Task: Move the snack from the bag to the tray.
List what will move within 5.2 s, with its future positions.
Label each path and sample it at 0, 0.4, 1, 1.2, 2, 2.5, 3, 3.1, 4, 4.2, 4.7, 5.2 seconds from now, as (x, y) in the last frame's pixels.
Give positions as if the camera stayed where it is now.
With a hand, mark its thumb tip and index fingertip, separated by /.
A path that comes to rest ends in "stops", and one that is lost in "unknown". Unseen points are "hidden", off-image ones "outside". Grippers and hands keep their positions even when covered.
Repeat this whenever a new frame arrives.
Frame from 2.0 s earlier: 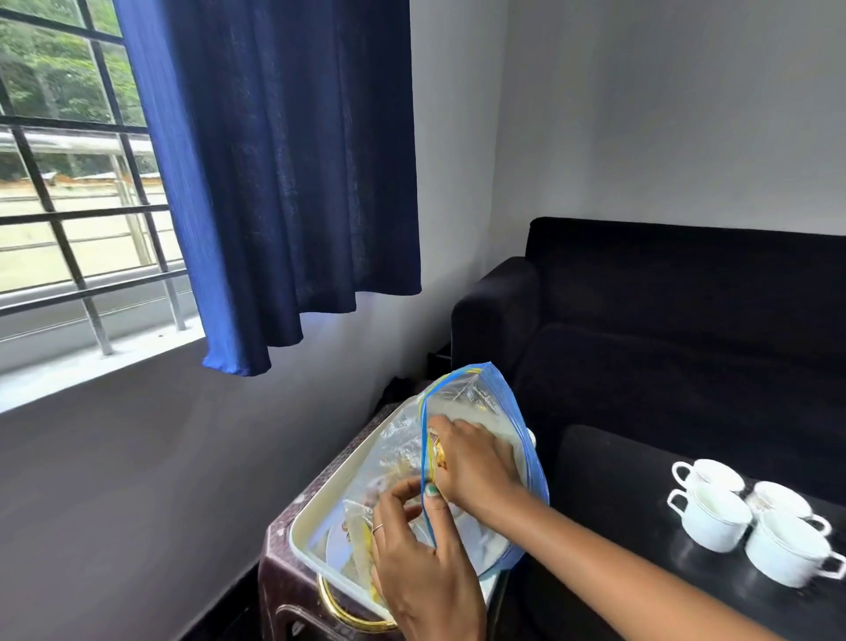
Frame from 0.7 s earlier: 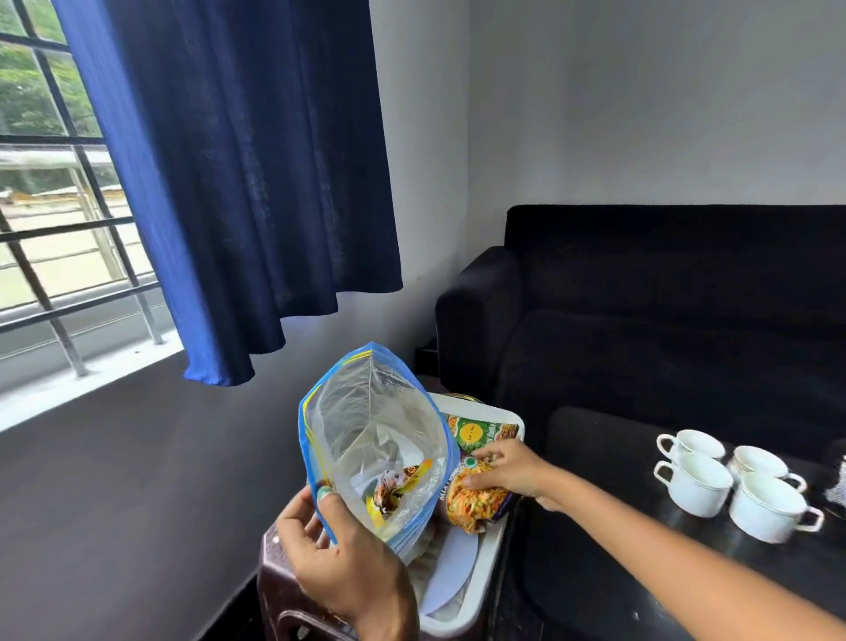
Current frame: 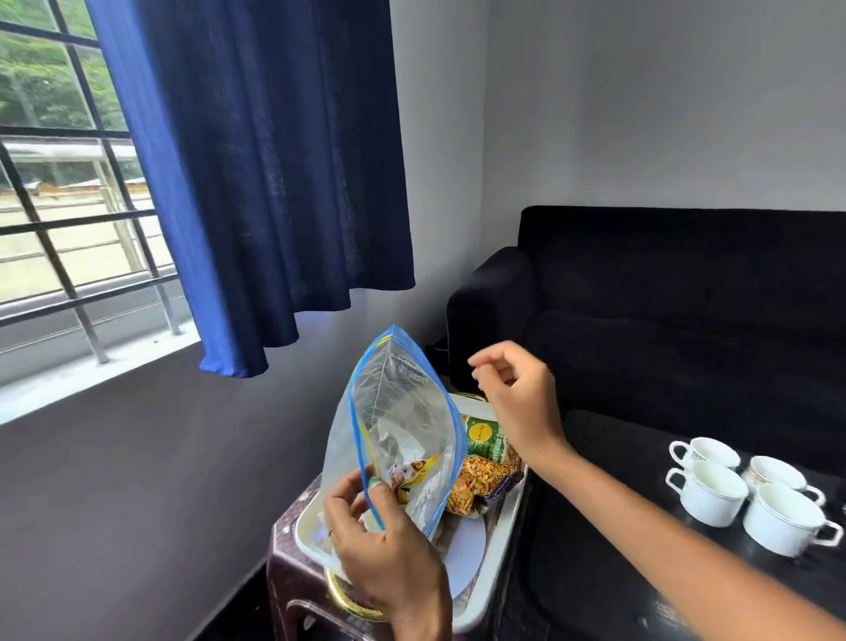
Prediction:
clear zip bag with blue seal: (394, 434) (408, 423) (417, 437) (388, 429) (341, 427) (332, 428) (381, 422) (411, 416) (497, 447) (501, 440) (443, 406) (508, 407)
yellow Zoff soya chunks packet: (410, 478) (393, 502) (372, 471) (392, 440) (506, 482) (422, 529) (398, 541) stops
left hand: (372, 476)/(373, 474) (399, 484)/(399, 474) (399, 475)/(399, 465) (380, 476)/(383, 466) (290, 478)/(289, 476) (296, 473)/(293, 460) (378, 471)/(378, 454) (418, 467)/(425, 453) (397, 450)/(374, 447) (426, 446)/(412, 423) (502, 467)/(483, 427) (489, 490)/(504, 430)
right hand: (486, 368)/(469, 363) (400, 471)/(409, 472) (406, 457)/(410, 461) (412, 433)/(406, 431) (597, 522)/(537, 454) (474, 537)/(440, 488) (456, 466)/(478, 421) (482, 428)/(490, 392) (557, 450)/(558, 399) (566, 467)/(562, 407) (459, 494)/(486, 408) (535, 409)/(491, 363)

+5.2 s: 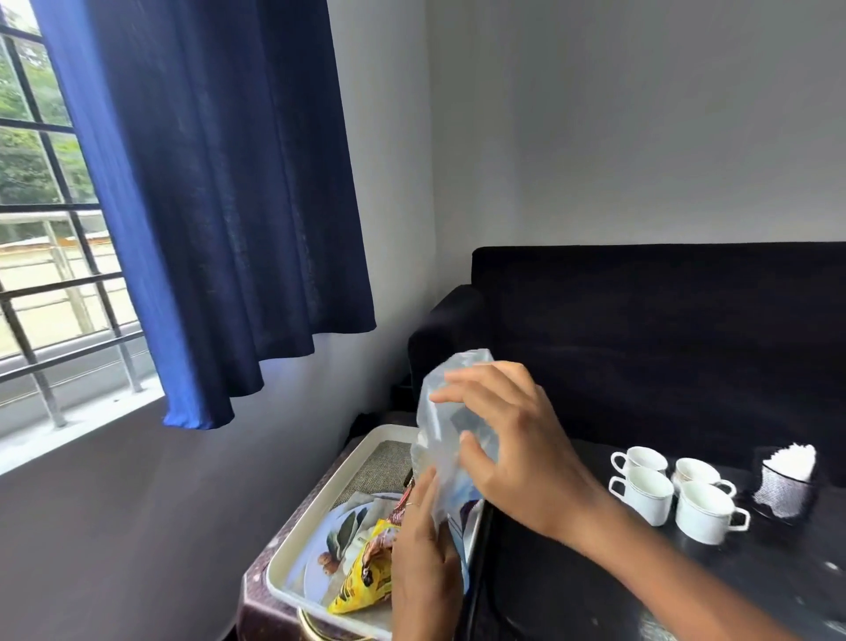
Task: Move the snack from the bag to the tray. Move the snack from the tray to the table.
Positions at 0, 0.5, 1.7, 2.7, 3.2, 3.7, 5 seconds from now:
clear zip bag with blue seal: (449, 430) (415, 472) (676, 560) outside hidden outside hidden
left hand: (443, 506)/(451, 451) (390, 504)/(371, 443) outside/(638, 527) outside unknown
right hand: (466, 428)/(429, 394) (430, 507)/(423, 455) (740, 591)/(686, 533) outside unknown

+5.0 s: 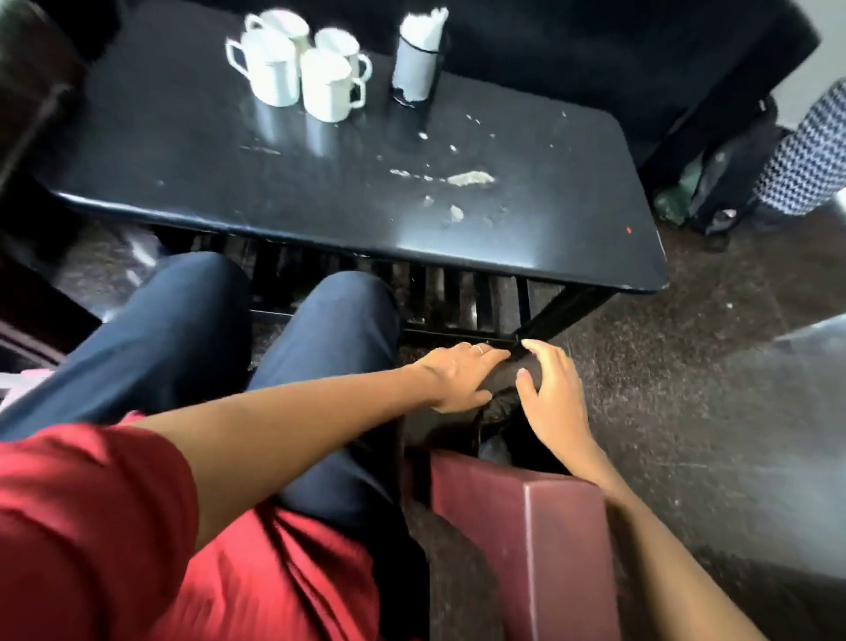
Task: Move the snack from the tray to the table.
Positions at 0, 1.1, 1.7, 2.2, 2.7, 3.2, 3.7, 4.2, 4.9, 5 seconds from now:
yellow Zoff soya chunks packet: outside outside outside outside outside (20, 225) (124, 229) (118, 223) (79, 219) (96, 223)
left hand: (491, 390)/(507, 342) outside outside outside outside (5, 171)/(56, 198) (15, 166)/(97, 198) (105, 239)/(88, 269) (130, 256)/(117, 260) (134, 268)/(121, 269)
right hand: (525, 373)/(526, 344) outside outside outside outside (17, 245)/(31, 220) (107, 267)/(189, 202) (113, 270)/(181, 178) outside/(123, 139) (41, 211)/(128, 164)

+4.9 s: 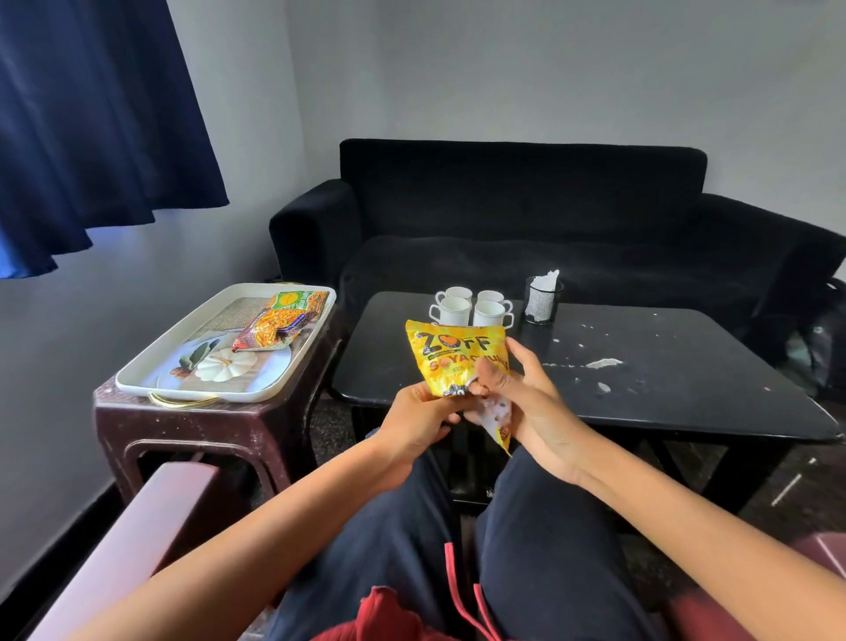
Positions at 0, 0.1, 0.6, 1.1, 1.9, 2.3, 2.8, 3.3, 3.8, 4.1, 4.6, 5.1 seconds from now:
yellow Zoff soya chunks packet: (464, 374) (469, 376) (490, 374) (497, 374) (433, 359) (426, 353) (448, 378) (493, 387) (473, 368) (475, 342) (455, 349) (444, 359)
left hand: (474, 395)/(475, 395) (474, 403)/(482, 398) (460, 414)/(447, 415) (444, 423)/(422, 423) (405, 330)/(416, 335) (389, 324)/(397, 330) (417, 341)/(425, 343) (464, 359)/(478, 363) (459, 318)/(470, 329) (463, 314)/(469, 328) (438, 341)/(449, 349) (417, 353)/(432, 360)
right hand: (476, 372)/(481, 337) (484, 361)/(477, 349) (497, 355)/(510, 342) (510, 346)/(523, 338) (480, 390)/(471, 392) (484, 384)/(484, 390) (489, 362)/(480, 349) (507, 340)/(507, 329) (492, 325)/(499, 316) (491, 305)/(498, 301) (457, 347)/(463, 348) (465, 356)/(458, 357)

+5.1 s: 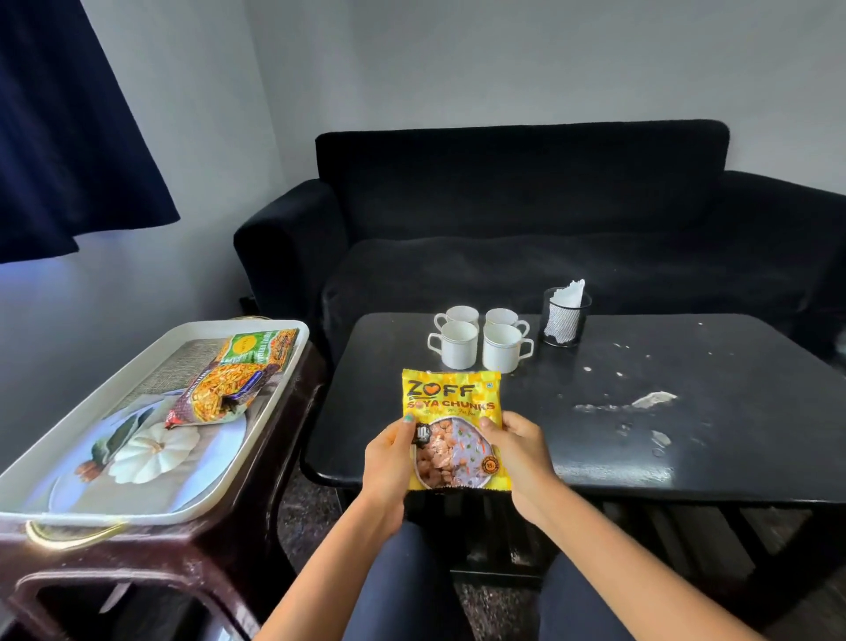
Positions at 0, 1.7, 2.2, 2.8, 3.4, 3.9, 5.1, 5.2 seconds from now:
maroon Haldiram's Mixture packet: (218, 393) (218, 393) (218, 393) (221, 388) (194, 394) (335, 350) (562, 511) (556, 511)
yellow Zoff soya chunks packet: (453, 430) (433, 409) stops
left hand: (415, 421)/(437, 428) (405, 447)/(394, 400) (260, 369)/(270, 356) (203, 400)/(215, 408) (176, 371)/(206, 391) (324, 330)/(331, 341) (520, 531)/(523, 559) (514, 524)/(513, 549)
right hand: (481, 421)/(472, 423) (469, 449)/(484, 413) (330, 413)/(316, 405) (237, 407)/(249, 359) (221, 395)/(196, 383) (367, 344)/(362, 344) (567, 542)/(577, 441) (559, 546)/(575, 446)

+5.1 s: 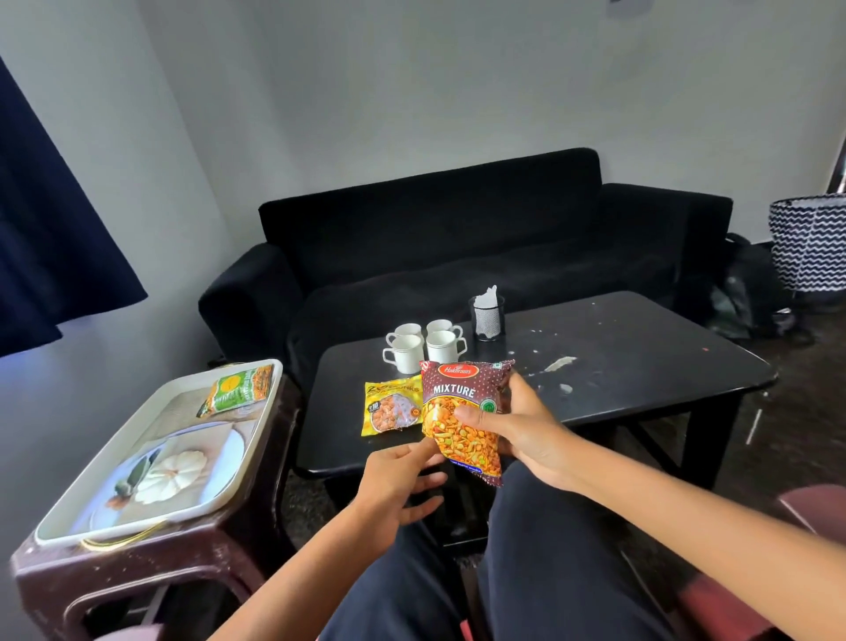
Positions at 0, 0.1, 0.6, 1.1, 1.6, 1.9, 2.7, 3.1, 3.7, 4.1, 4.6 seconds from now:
maroon Haldiram's Mixture packet: (465, 416) (462, 418) (460, 410) (471, 409) (468, 421) (475, 411) (475, 412) (506, 382) (480, 421) (465, 449) (463, 448)
left hand: (441, 432)/(446, 449) (436, 429)/(440, 447) (433, 422)/(428, 427) (435, 446)/(428, 458) (425, 462)/(422, 469) (434, 426)/(439, 444) (428, 466)/(428, 478) (425, 449)/(425, 459) (452, 478)/(438, 494) (439, 520)/(419, 544) (405, 386)/(433, 404)
right hand: (455, 416)/(467, 373) (453, 420)/(466, 376) (450, 411)/(466, 373) (464, 407)/(470, 367) (461, 425)/(461, 383) (469, 407)/(476, 380) (469, 414)/(470, 375) (501, 378)/(505, 352) (469, 423)/(469, 382) (454, 451)/(448, 402) (452, 451)/(448, 404)

